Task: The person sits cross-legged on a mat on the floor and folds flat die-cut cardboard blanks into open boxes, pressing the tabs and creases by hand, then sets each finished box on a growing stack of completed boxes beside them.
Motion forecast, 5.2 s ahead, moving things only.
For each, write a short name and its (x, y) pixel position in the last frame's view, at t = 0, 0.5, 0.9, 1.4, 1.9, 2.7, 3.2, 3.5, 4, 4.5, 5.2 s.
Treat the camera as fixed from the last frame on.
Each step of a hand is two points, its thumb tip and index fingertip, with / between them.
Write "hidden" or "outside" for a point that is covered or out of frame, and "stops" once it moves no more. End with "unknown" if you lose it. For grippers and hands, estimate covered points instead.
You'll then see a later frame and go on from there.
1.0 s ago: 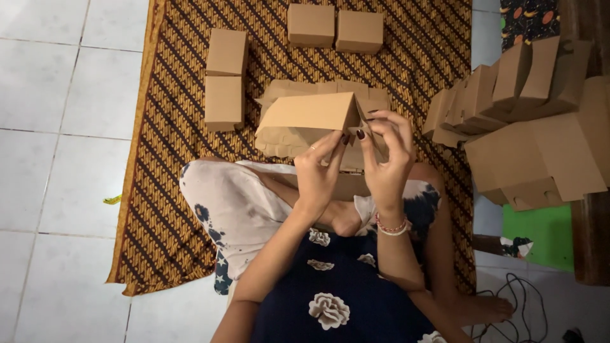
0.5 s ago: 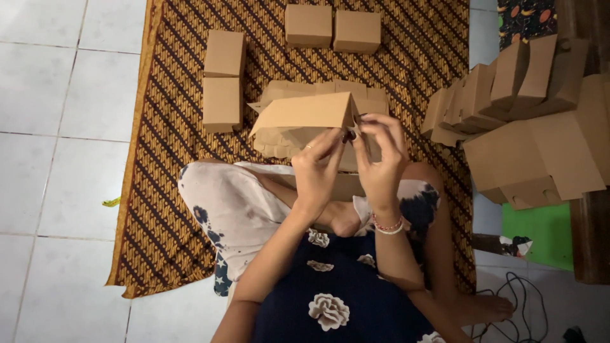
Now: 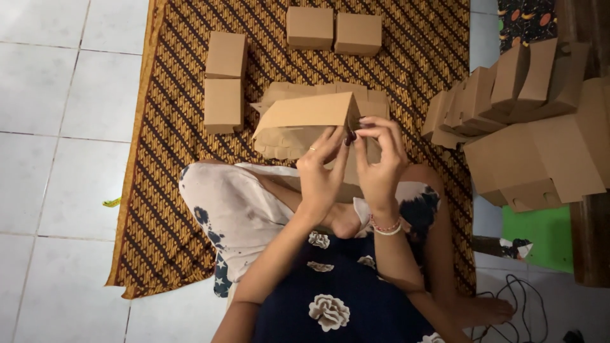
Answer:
partly folded cardboard box: (311, 119) (317, 114) (313, 115) (297, 121) (302, 131) (323, 129) (330, 132) (331, 132) (333, 132) (327, 129) (333, 129)
left hand: (346, 144)/(342, 124) (332, 136)/(322, 118) (312, 121)/(307, 113) (318, 125)/(302, 100) (365, 157)/(331, 135) (340, 136)/(344, 137) (334, 136)/(337, 133) (333, 138)/(334, 134) (342, 151)/(335, 134) (341, 145)/(332, 128) (341, 143)/(333, 127)
right hand: (356, 131)/(356, 132) (336, 142)/(336, 133) (323, 153)/(341, 145) (337, 142)/(342, 143) (348, 114)/(354, 116) (354, 119)/(356, 119) (350, 127)/(354, 129) (351, 130)/(354, 130) (353, 130)/(357, 130) (355, 127)/(358, 127) (350, 130)/(351, 128)

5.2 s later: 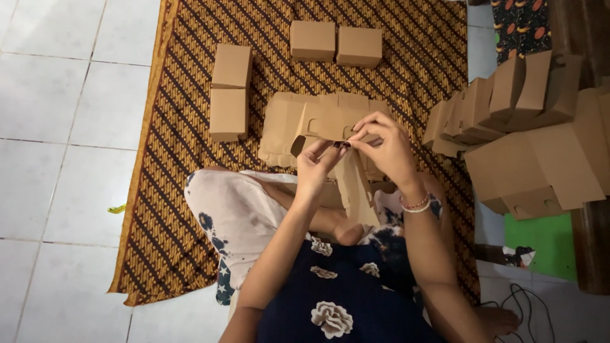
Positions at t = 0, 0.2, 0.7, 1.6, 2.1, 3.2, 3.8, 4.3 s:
partly folded cardboard box: (335, 138) (336, 139) (334, 141) (324, 137) (334, 146) (333, 169) (338, 160) (346, 154)
left hand: (343, 152)/(335, 136) (342, 150)/(335, 134) (320, 139)/(334, 143) (357, 161)/(354, 152) (288, 132)/(316, 128) (362, 172)/(357, 148) (366, 170)/(363, 147) (363, 165)/(367, 168)
right hand: (352, 139)/(353, 137) (352, 139)/(353, 139) (350, 145)/(353, 132) (348, 148)/(357, 102) (369, 155)/(393, 114) (344, 149)/(343, 142) (356, 133)/(357, 133) (368, 117)/(371, 117)

